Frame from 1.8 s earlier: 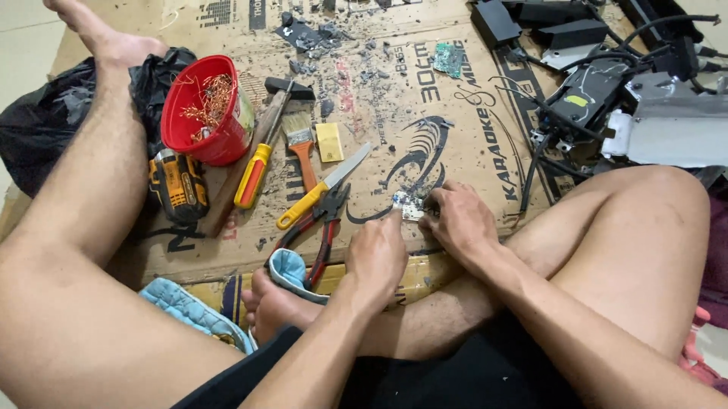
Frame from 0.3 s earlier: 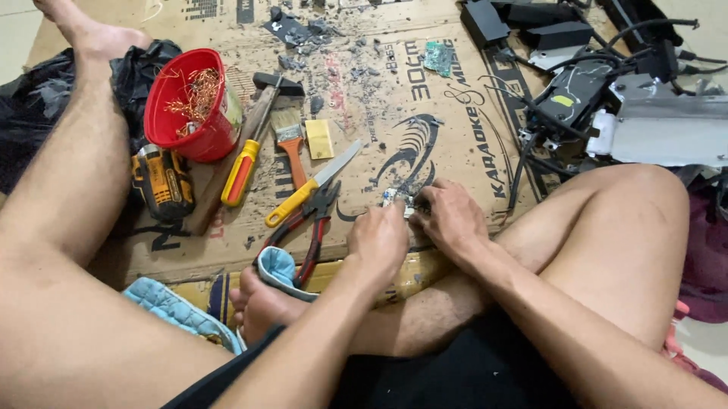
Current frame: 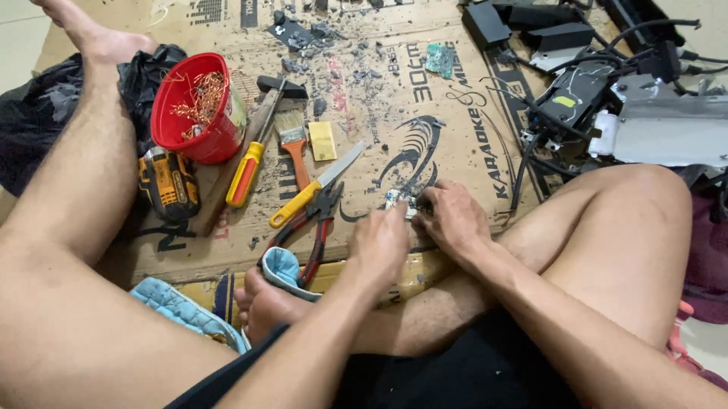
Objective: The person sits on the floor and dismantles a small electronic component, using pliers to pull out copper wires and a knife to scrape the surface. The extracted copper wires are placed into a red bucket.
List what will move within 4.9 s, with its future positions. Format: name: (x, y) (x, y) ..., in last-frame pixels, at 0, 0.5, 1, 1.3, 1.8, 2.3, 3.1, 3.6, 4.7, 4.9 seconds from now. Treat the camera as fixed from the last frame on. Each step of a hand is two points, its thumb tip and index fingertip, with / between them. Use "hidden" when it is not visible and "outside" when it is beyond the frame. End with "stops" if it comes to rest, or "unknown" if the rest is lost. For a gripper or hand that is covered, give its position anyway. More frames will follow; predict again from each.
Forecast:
small screwdriver with cloth-wrapped wooden handle: hidden hidden hidden hidden hidden hidden (356, 223) (377, 222) hidden hidden
left hand: (404, 231)/(410, 210) (387, 224)/(400, 204) (398, 198)/(403, 208) (407, 211)/(410, 215) (401, 226)/(406, 221) (392, 229)/(401, 221) (357, 238)/(360, 221) (377, 227)/(387, 222) (397, 232)/(406, 228) (387, 237)/(394, 228)
right hand: (420, 214)/(423, 207) (420, 215)/(422, 207) (420, 213)/(422, 204) (418, 213)/(421, 206) (420, 212)/(420, 204) (419, 214)/(421, 206) (434, 215)/(414, 196) (415, 212)/(423, 181) (419, 216)/(424, 189) (418, 218)/(421, 192)

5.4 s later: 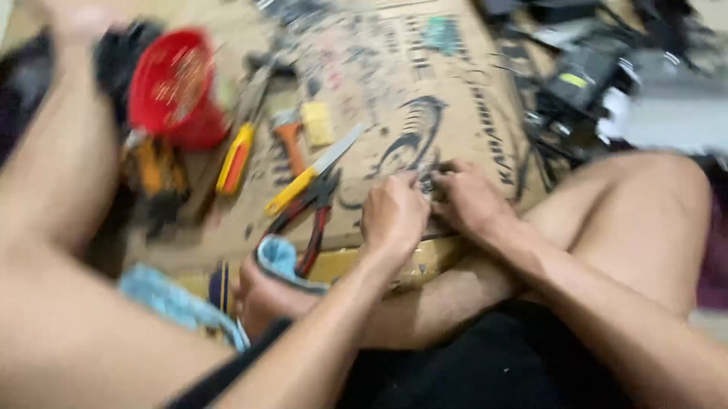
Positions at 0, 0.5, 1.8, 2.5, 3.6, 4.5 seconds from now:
small white circuit board: (429, 185) (434, 191) (447, 197) (438, 193) (439, 202) (447, 203)
red and black pliers: (313, 209) (313, 209) (329, 194) (360, 182) (392, 227) (404, 216)
left hand: (414, 191)/(423, 186) (405, 216)/(419, 212) (345, 217)/(326, 192) (344, 192)/(342, 183) (390, 235)/(392, 235) (406, 233)/(399, 232)
right hand: (436, 207)/(433, 187) (435, 205)/(443, 179) (457, 167)/(457, 169) (442, 197)/(446, 179) (446, 211)/(445, 199) (449, 187)/(445, 184)

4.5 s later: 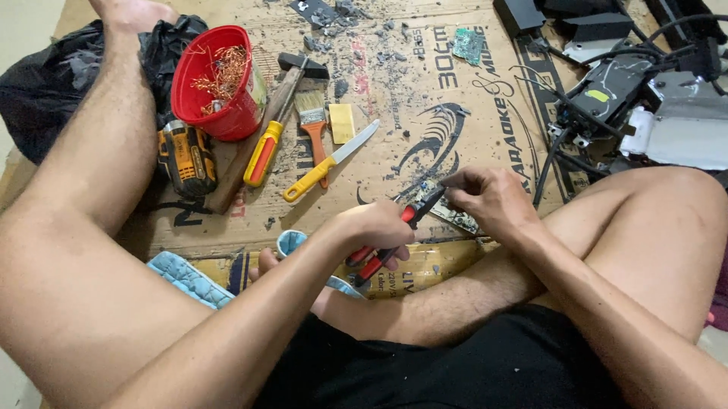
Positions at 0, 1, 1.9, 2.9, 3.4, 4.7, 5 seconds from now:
small white circuit board: (446, 208) (429, 209) (429, 201) (427, 201) (426, 202) (436, 200) (443, 196)
red and black pliers: (403, 222) (352, 220) (326, 151) stops
knife with yellow handle: (331, 161) (331, 161) (330, 168) (341, 183) stops
left hand: (406, 238)/(399, 237) (379, 211)/(380, 221) (328, 218)/(330, 196) (399, 219)/(407, 217) (402, 225)/(413, 210) (367, 206)/(356, 208) (281, 156)/(265, 148)
right hand: (447, 192)/(443, 189) (325, 124)/(329, 121) (443, 212)/(443, 194) (436, 212)/(440, 199) (439, 213)/(442, 202) (434, 216)/(446, 195) (437, 205)/(445, 199)

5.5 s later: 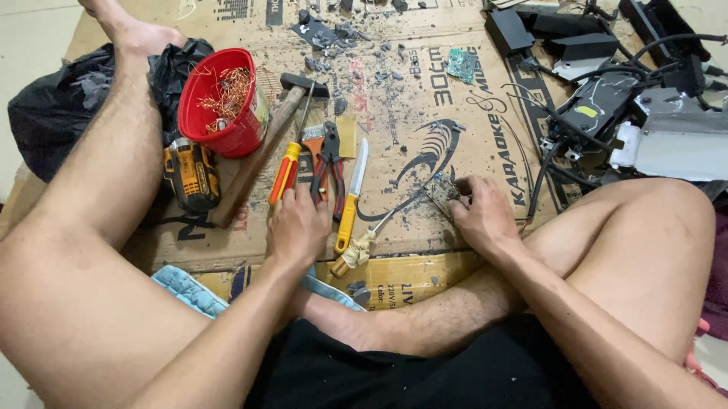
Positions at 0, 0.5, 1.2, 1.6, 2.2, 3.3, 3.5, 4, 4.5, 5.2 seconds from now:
small white circuit board: (445, 195) (422, 209) (449, 187) (449, 190) (449, 190) (449, 190) (443, 185) (431, 188) stops
red bucket of copper wire: (224, 102) (224, 102) (224, 102) (224, 102) (224, 102) (224, 102) (224, 102) (217, 99) (248, 164) (246, 171)
yellow and red screwdriver: (291, 153) (306, 153) stops
black power unit with cables: (596, 106) (596, 106) (596, 106) (604, 108) (580, 98) (573, 100) stops
left hand: (323, 207)/(307, 199) (330, 218)/(316, 205) (330, 218)/(315, 205) (332, 221)/(318, 206) (327, 219)/(318, 213) (328, 220)/(313, 202) (328, 220)/(314, 203) (269, 156)/(237, 114) (303, 220)/(298, 207) (268, 168)/(266, 159)
right hand: (453, 204)/(458, 186) (447, 206)/(445, 186) (457, 194)/(469, 179) (517, 150)/(540, 154) (563, 158)/(554, 155) (478, 177)/(477, 176) (438, 206)/(449, 195) (432, 212)/(434, 193) stops

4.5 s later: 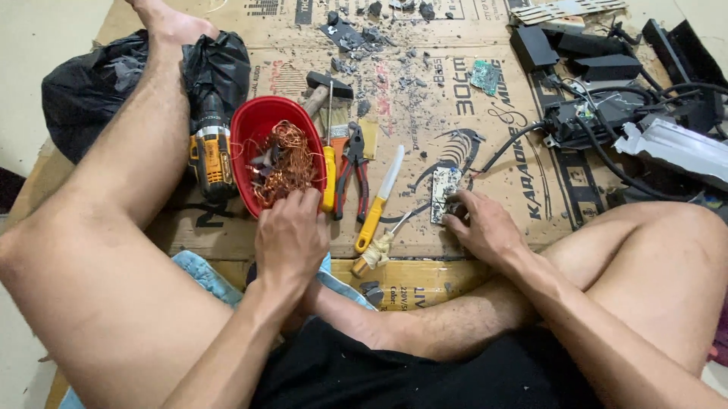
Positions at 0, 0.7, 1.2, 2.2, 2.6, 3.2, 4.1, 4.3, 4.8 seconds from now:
red bucket of copper wire: (279, 157) (276, 163) (284, 171) stops
small metal cutters: hidden hidden hidden hidden (279, 153) (325, 170) (401, 197) (403, 198) (429, 208)
left hand: (320, 217)/(316, 204) (291, 162)/(288, 153) (289, 167)/(286, 151) (298, 167)/(302, 159) (298, 180)/(286, 186) (279, 145)/(277, 145) (400, 189)/(414, 180) (406, 196)/(401, 178) (426, 218)/(434, 199)
right hand: (446, 214)/(449, 203) (448, 218)/(448, 203) (449, 216)/(446, 202) (448, 218)/(448, 204) (448, 220)/(447, 205) (449, 218)/(449, 205) (458, 204)/(456, 202) (458, 204)/(456, 202) (440, 205)/(436, 206)

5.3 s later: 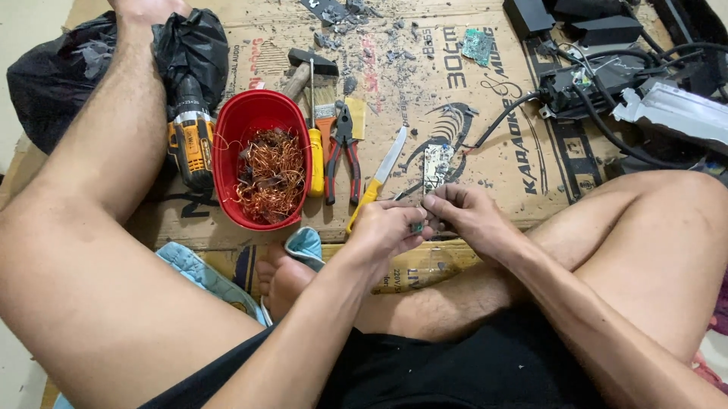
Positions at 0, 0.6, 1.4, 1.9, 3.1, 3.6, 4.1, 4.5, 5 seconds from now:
small white circuit board: (436, 173) (439, 171) (432, 190) (433, 191) (435, 199) (435, 200) (431, 201) (430, 203) (425, 206)
small metal cutters: (419, 223) (413, 193) (423, 188) (425, 188) (416, 187) (420, 193) (418, 192) (418, 195) hidden
left hand: (423, 212)/(414, 209) (419, 204)/(414, 200) (422, 192)/(421, 191) (424, 192)/(423, 191) (421, 186)/(423, 177) (421, 193)/(423, 185) (414, 193)/(420, 188) (419, 196)/(419, 190) (412, 196)/(414, 196)
right hand: (428, 200)/(425, 206) (432, 177)/(463, 157) (430, 199)/(436, 196) (430, 200)/(435, 196) (432, 196)/(441, 199) (429, 196)/(443, 205) (429, 200)/(445, 212) (428, 199)/(443, 213) (418, 208)/(431, 226)

